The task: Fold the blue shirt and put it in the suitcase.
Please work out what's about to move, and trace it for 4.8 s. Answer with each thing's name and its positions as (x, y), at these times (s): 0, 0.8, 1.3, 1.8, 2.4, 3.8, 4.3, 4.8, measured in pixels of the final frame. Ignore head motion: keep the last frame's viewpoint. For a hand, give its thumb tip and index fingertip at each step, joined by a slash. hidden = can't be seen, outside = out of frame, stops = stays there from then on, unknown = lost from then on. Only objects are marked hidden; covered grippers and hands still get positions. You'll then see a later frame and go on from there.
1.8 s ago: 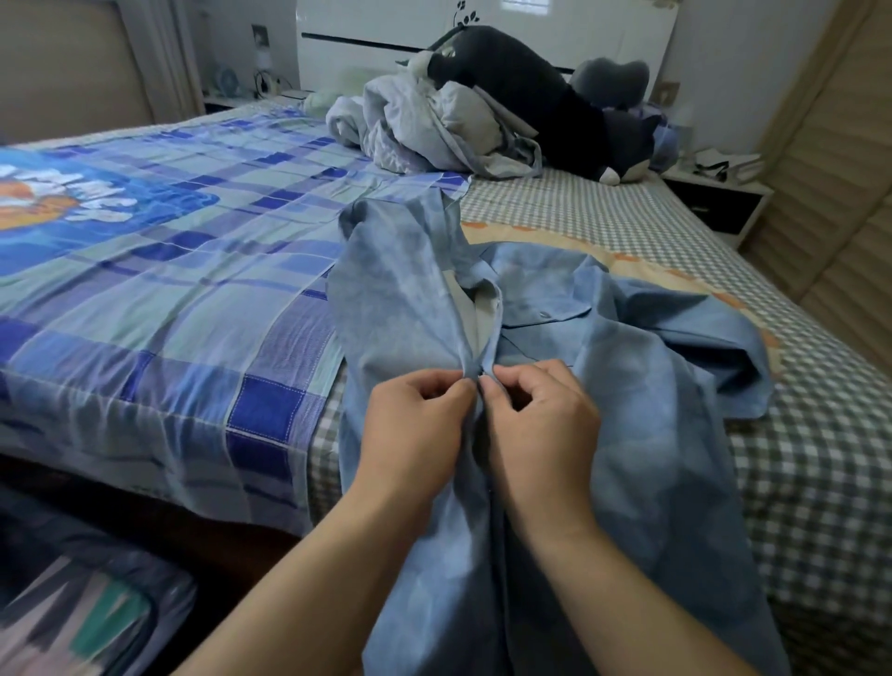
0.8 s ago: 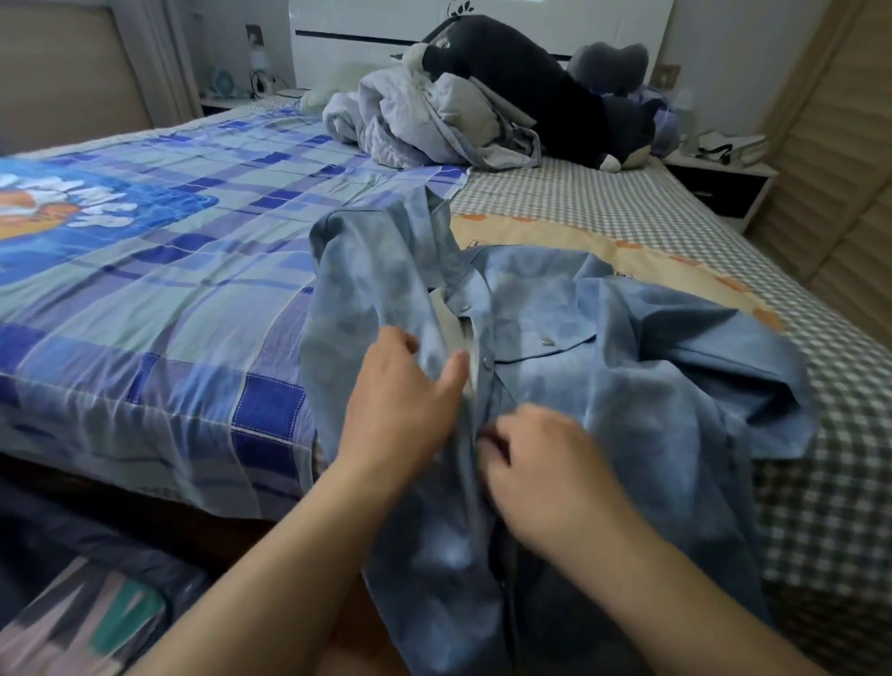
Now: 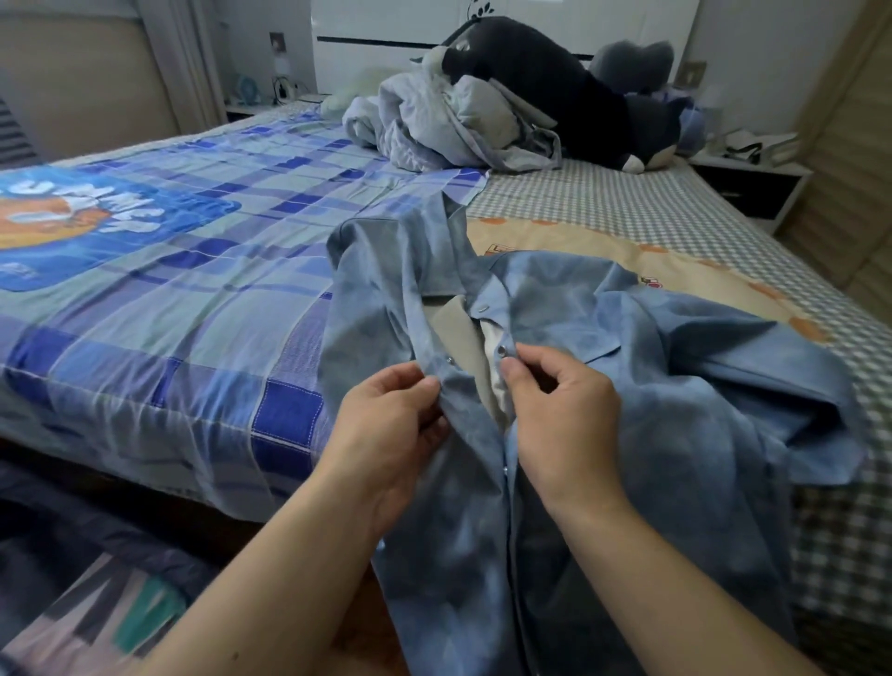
light blue long-sleeved shirt: (544, 460) (541, 456) (546, 464) (541, 467) (535, 458) (532, 468) (546, 482) (538, 490)
left hand: (440, 377)/(455, 368) (449, 405)/(470, 397) (450, 390)/(437, 371) (415, 351)/(400, 319) (398, 339)/(406, 320) (382, 322)/(388, 333) (414, 348)/(449, 320) (454, 356)/(455, 344)
right hand: (506, 356)/(505, 344) (460, 392)/(462, 368) (463, 395)/(455, 394) (473, 384)/(503, 428) (511, 320)/(501, 326) (506, 334)/(541, 335) (525, 354)/(485, 324) (469, 351)/(459, 349)

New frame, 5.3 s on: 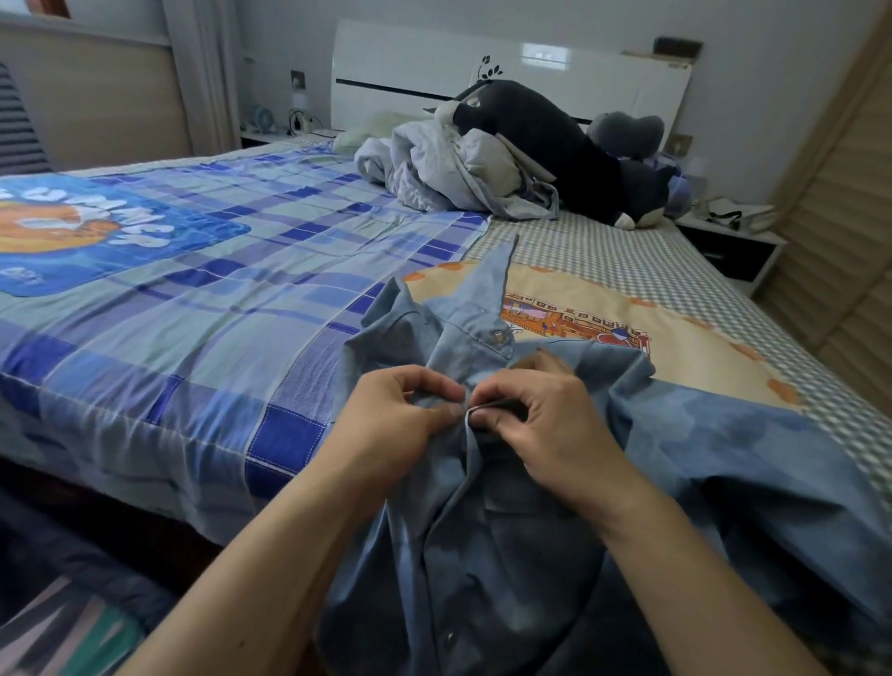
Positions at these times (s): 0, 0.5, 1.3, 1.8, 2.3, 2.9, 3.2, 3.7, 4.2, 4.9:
light blue long-sleeved shirt: (537, 544) (539, 543) (543, 560) (527, 571) (523, 573) (522, 566) (522, 563) (525, 565) (524, 584) (527, 514)
left hand: (465, 410)/(462, 401) (456, 412)/(455, 403) (477, 352)/(490, 349) (456, 404)/(449, 419) (456, 404)/(453, 418) (455, 404)/(459, 412) (452, 404)/(453, 414) (459, 412)/(459, 420) (428, 357)/(415, 357) (417, 196)/(434, 190)
right hand: (469, 416)/(468, 404) (486, 393)/(502, 369) (504, 412)/(506, 408) (481, 419)/(473, 413) (466, 431)/(472, 423) (474, 426)/(466, 416) (476, 425)/(467, 416) (467, 428)/(463, 425) (473, 443)/(487, 452) (617, 256)/(599, 247)

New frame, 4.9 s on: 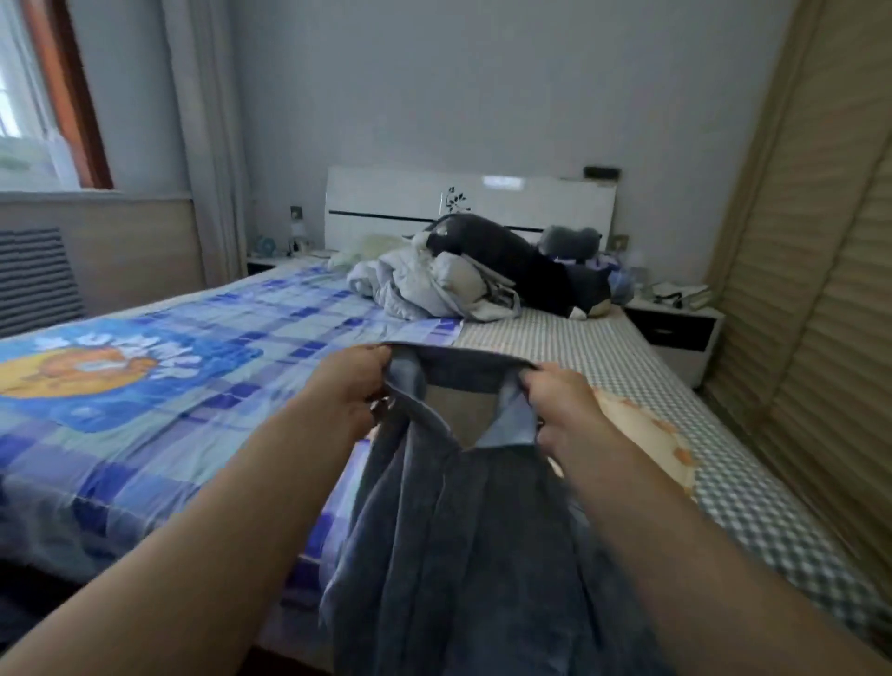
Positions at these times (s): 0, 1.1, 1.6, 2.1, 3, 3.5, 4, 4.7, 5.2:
light blue long-sleeved shirt: (474, 557) (508, 488) (506, 509) (491, 544) (472, 572) (384, 464) (367, 439) outside (326, 466)
left hand: (390, 356)/(399, 355) (461, 312)/(486, 292) (418, 285)/(443, 309) (386, 323)/(417, 332) (342, 348)/(338, 352) (455, 123)/(425, 118) (354, 214)/(361, 220) outside (84, 179)/(104, 227)
right hand: (520, 376)/(512, 369) (590, 284)/(588, 286) (552, 302)/(548, 307) (551, 312)/(530, 327) (498, 380)/(507, 373) (436, 142)/(426, 135) (503, 131)/(468, 130) (225, 189)/(230, 200) (599, 108)/(576, 116)

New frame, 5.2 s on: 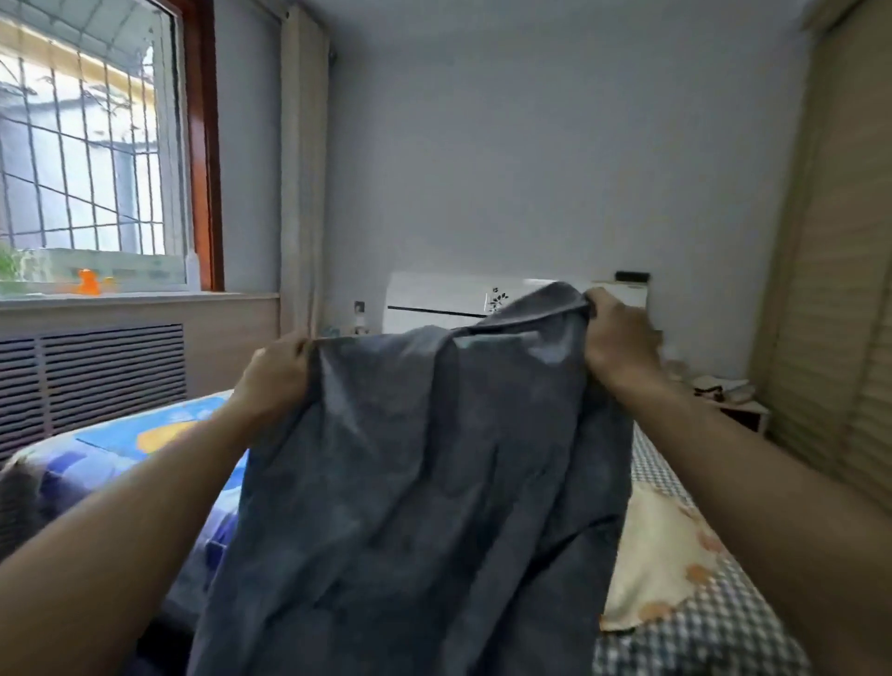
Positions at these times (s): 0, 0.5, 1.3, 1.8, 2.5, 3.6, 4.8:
light blue long-sleeved shirt: (432, 516) (505, 494) (517, 535) (496, 496) (507, 461) (532, 461) (514, 473)
left hand: (318, 345)/(315, 366) (427, 360)/(413, 372) (469, 478)/(454, 483) (414, 450)/(414, 450) (523, 472)/(521, 463) (609, 554)/(621, 549) (374, 492)/(370, 504)
right hand: (593, 310)/(580, 312) (620, 357)/(629, 370) (604, 491)/(621, 493) (604, 481)/(610, 484) (604, 454)/(618, 444) (665, 492)/(668, 471) (635, 531)/(662, 525)

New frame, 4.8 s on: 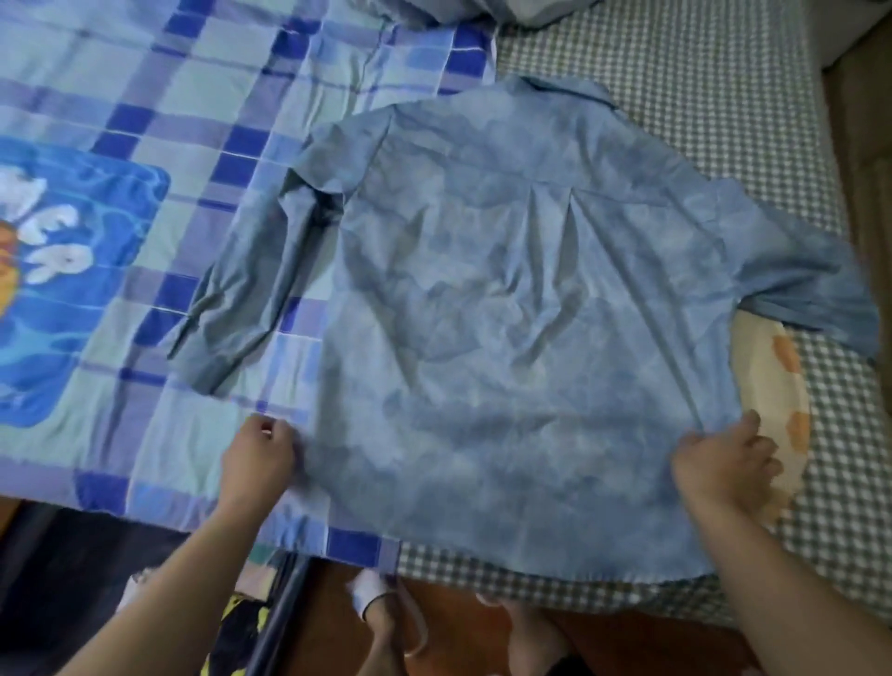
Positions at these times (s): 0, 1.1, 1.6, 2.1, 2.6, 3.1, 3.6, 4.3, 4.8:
light blue long-sleeved shirt: (523, 334) (509, 340) (519, 346) (548, 367) (488, 335) (350, 285) (449, 319) (344, 302) (359, 306)
left hand: (286, 425)/(287, 443) (298, 461)/(298, 462) (291, 458)/(291, 473) (312, 453)/(295, 484) (188, 345)/(130, 354) (12, 270)/outside (57, 319)/(12, 308) outside (38, 290)/(26, 263)
right hand: (703, 437)/(747, 424) (724, 530)/(725, 525) (749, 544)/(755, 532) (587, 442)/(594, 396) (346, 314)/(352, 263) (305, 232)/(328, 208) (293, 272)/(301, 274) (325, 307)/(330, 259) (239, 282)/(254, 249)

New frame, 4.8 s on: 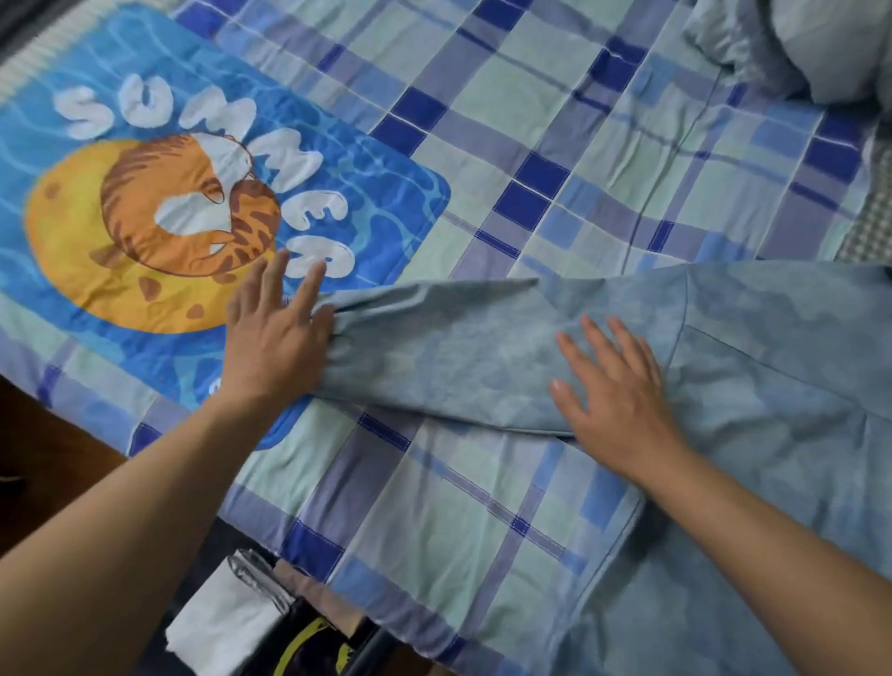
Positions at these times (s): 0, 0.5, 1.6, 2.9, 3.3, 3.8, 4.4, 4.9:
light blue long-sleeved shirt: (767, 509) (730, 475) (833, 586) (797, 538) (823, 552) (832, 561) (823, 558) (823, 558)
left hand: (320, 305)/(311, 266) (282, 321)/(217, 335) (641, 460)/(616, 427) (593, 432)/(589, 434) (578, 429)/(577, 428) (676, 411)/(691, 344) (782, 413)/(791, 355) outside
right hand: (560, 383)/(563, 333) (515, 374)/(537, 327) outside (755, 331)/(756, 327) outside outside outside outside

